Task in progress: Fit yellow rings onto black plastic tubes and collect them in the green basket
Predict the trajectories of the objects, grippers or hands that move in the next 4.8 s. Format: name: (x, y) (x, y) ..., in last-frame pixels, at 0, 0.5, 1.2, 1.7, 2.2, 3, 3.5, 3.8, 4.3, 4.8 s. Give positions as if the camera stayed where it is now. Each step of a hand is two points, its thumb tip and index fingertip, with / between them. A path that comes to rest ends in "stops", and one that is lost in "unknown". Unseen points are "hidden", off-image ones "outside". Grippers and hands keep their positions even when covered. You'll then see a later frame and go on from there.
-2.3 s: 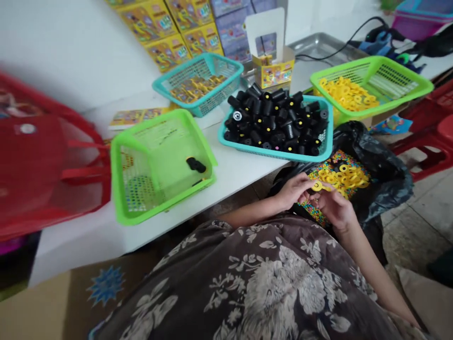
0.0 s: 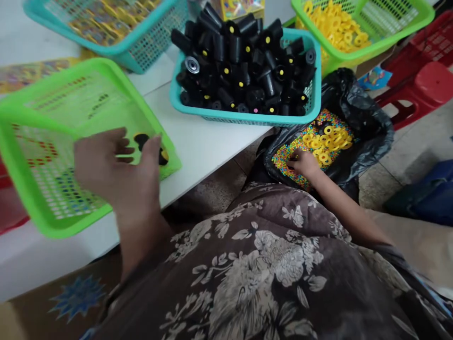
black plastic tube: hidden (299, 163) (289, 164) (293, 162) (294, 163) (293, 161) (293, 161) (293, 163) (297, 162) (301, 162)

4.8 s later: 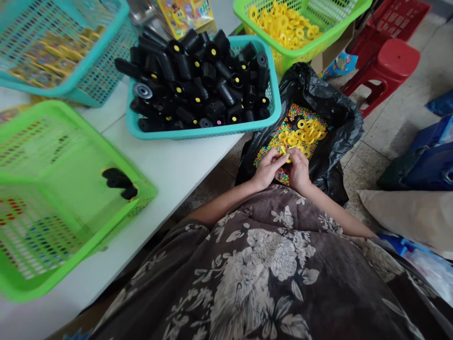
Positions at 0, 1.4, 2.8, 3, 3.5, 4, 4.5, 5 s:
black plastic tube: (283, 161) (279, 168) (63, 191) stops
yellow plastic ring: (285, 155) (279, 163) (52, 199) stops
black plastic tube: hidden hidden (220, 99) (276, 151) hidden hidden hidden hidden
bunch of black plastic tubes: hidden hidden hidden hidden (187, 83) (187, 83) (185, 69) (201, 63)
left hand: (291, 154)/(278, 162) (280, 157)/(277, 163) (235, 111)/(220, 104) (278, 155)/(270, 147) (176, 71)/(147, 66) (183, 73)/(167, 78) (207, 70)/(193, 74) (217, 48)/(207, 58)
right hand: (287, 148)/(288, 158) (272, 171)/(276, 166) (291, 155)/(295, 156) (281, 163)/(277, 150) (230, 87)/(245, 89) (206, 79)/(219, 77) (203, 63)/(216, 78) (221, 39)/(224, 60)

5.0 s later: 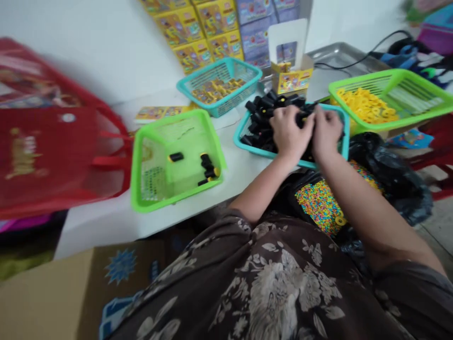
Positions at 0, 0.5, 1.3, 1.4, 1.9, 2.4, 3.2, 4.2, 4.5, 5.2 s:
bunch of black plastic tubes: (307, 120) (391, 148) (342, 209) (344, 207) (341, 207) (314, 198) stops
black plastic tube: hidden hidden hidden hidden hidden hidden (326, 214) (322, 204) stops
yellow plastic ring: hidden hidden hidden hidden hidden hidden hidden (345, 212) (333, 209) (335, 206)
left hand: (315, 111)/(303, 113) (401, 144)/(386, 137) (332, 216)/(334, 209) (336, 215)/(338, 204) (334, 217)/(335, 209) (317, 199)/(317, 192) (333, 224)/(331, 214) (329, 214)/(324, 205) (334, 214)/(326, 207) (336, 212)/(329, 205)
right hand: (317, 105)/(311, 115) (432, 144)/(412, 149) (342, 212)/(355, 205) (348, 207)/(362, 205) (353, 199)/(355, 199) (337, 233)/(335, 225) (329, 219)/(330, 213) (341, 209)/(343, 211) (331, 204)/(331, 205) (334, 202)/(334, 205)

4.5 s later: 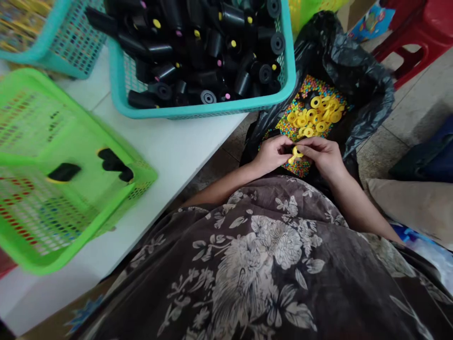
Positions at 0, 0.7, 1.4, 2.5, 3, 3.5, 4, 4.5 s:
black plastic tube: (287, 149) (287, 149) (293, 144) (251, 141) hidden hidden hidden hidden
yellow plastic ring: (298, 152) (299, 147) (299, 138) (258, 140) hidden hidden hidden hidden
left hand: (301, 156)/(292, 151) (300, 155)/(293, 149) (305, 132)/(292, 142) (253, 132)/(251, 134) unknown
right hand: (293, 148)/(295, 147) (296, 143)/(298, 146) (302, 139)/(300, 140) (297, 146)/(296, 143) (294, 163)/(289, 160) (294, 162)/(300, 157) (305, 141)/(308, 143) (303, 142)/(302, 137)

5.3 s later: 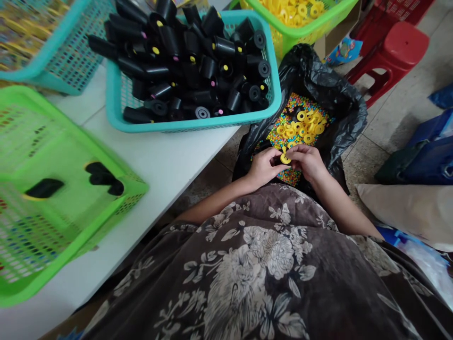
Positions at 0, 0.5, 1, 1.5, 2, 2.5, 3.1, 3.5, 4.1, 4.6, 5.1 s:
black plastic tube: (276, 161) (276, 156) (275, 156) (281, 158) (280, 161) (279, 159) (285, 158) (283, 159) (277, 164) hidden hidden
yellow plastic ring: (285, 158) (285, 153) (284, 153) (284, 152) (283, 154) (282, 152) (286, 151) (284, 152) (276, 157) hidden hidden
left hand: (289, 167)/(282, 161) (291, 160)/(281, 155) (289, 160)/(278, 162) (286, 149)/(281, 154) (286, 147)/(276, 157) (289, 148)/(278, 158) (289, 139)/(285, 151) (286, 141)/(281, 158) (283, 163)/(279, 158) unknown
right hand: (283, 153)/(288, 155) (284, 151)/(289, 152) (285, 149)/(287, 153) (284, 147)/(288, 151) (285, 148)/(288, 151) (282, 155)/(287, 149) (281, 159)/(283, 151) (279, 162)/(279, 155) (271, 174)/(274, 162) (285, 170)/(283, 161) (279, 163)/(283, 152)

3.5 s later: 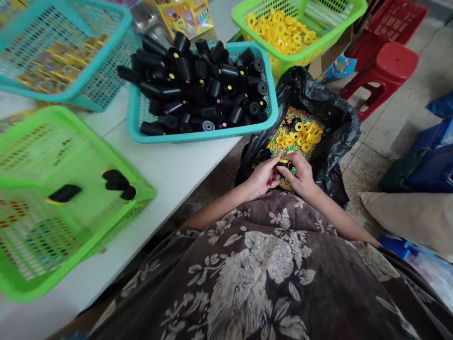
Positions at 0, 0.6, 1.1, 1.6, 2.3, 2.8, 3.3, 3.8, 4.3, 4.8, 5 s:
black plastic tube: (283, 167) (277, 172) hidden hidden (117, 209) stops
yellow plastic ring: (284, 161) (276, 165) hidden hidden (104, 211) stops
black plastic tube: hidden hidden hidden (280, 165) (278, 173) (280, 170) (273, 170) (255, 178) (270, 168) (278, 168) (279, 168)
yellow plastic ring: hidden hidden hidden hidden hidden hidden hidden (266, 175) (276, 167) (281, 164) (282, 163)
left hand: (285, 150)/(281, 166) (282, 170)/(279, 166) unknown
right hand: (278, 169)/(279, 163) (271, 181)/(274, 169) (286, 178)/(284, 169) (279, 171)/(284, 160) (276, 161)/(284, 167) (280, 159)/(288, 169) (302, 164)/(302, 161) (291, 159)/(295, 157) (281, 164)/(287, 163) (283, 159)/(287, 161) (283, 159)/(288, 161)

